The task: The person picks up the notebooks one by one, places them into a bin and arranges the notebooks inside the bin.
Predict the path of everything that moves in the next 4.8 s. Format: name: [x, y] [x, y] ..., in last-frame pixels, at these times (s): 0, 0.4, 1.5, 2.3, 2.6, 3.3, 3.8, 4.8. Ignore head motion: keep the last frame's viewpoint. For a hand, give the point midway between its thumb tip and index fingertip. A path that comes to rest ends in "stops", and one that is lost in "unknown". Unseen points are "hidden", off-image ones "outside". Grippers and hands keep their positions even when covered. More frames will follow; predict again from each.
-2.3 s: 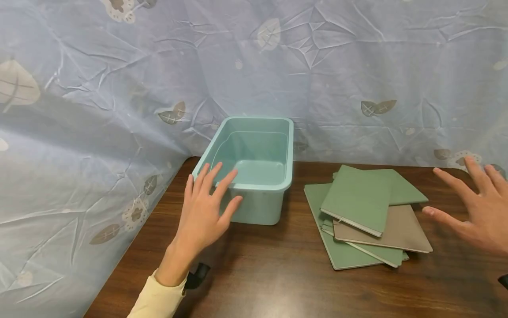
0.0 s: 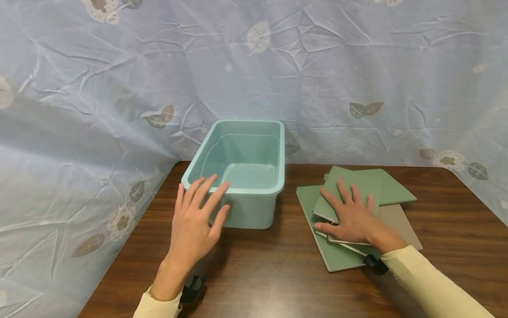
small green notebook: [348, 199] [348, 199] [348, 199] [349, 196] [349, 195] [350, 194] [353, 191] [361, 180]

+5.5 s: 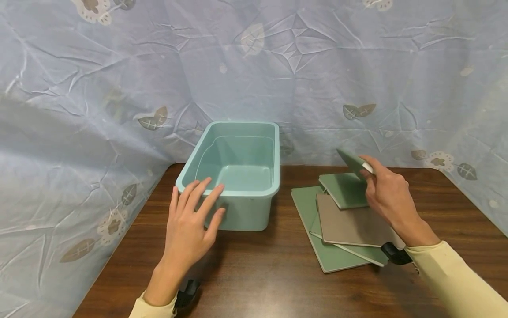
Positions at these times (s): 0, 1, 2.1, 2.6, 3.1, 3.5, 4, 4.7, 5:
small green notebook: [359, 169] [358, 162] [352, 142] [348, 135] [340, 133] [327, 135] [311, 134] [285, 131] [271, 134]
right hand: [350, 163] [356, 151] [353, 131] [348, 124] [341, 123] [327, 127] [313, 128] [288, 129] [275, 134]

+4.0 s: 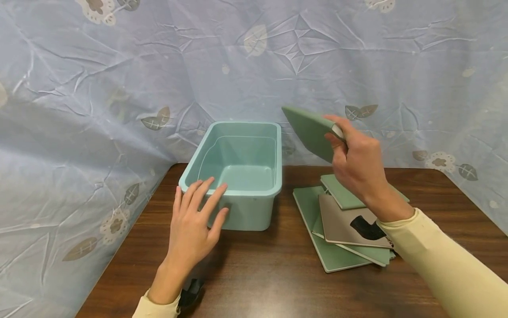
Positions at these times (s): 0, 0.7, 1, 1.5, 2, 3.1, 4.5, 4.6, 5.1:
small green notebook: [314, 134] [288, 131] [274, 134] [264, 140] [261, 147] [263, 145] [272, 159] stops
right hand: [315, 128] [291, 129] [279, 134] [269, 143] [269, 151] [273, 149] [277, 145] [275, 145] [275, 149]

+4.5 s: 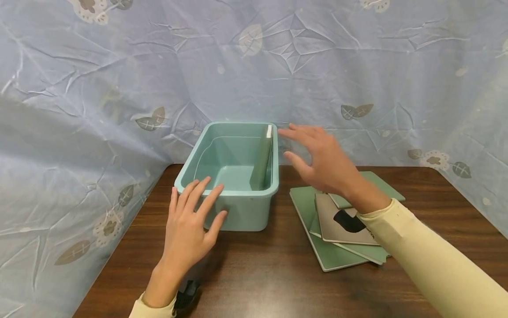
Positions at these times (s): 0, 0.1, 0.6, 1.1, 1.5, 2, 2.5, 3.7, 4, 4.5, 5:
right hand: [273, 145] [271, 145] [271, 149] [276, 150] [280, 153] [288, 158] [300, 161] unknown

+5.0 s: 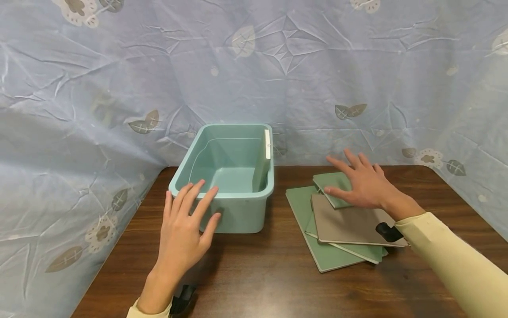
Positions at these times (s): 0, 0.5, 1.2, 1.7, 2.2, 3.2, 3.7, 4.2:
right hand: [315, 173] [314, 184] [313, 195] unknown

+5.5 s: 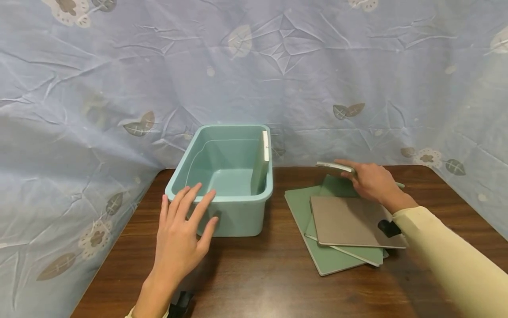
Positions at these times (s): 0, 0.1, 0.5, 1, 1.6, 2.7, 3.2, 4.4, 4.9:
small green notebook: [357, 175] [357, 174] [355, 168] [358, 157] [358, 148] [348, 132] [340, 123] [303, 115] [278, 117]
right hand: [327, 169] [327, 167] [329, 160] [336, 149] [337, 140] [329, 124] [323, 117] [284, 111] [257, 116]

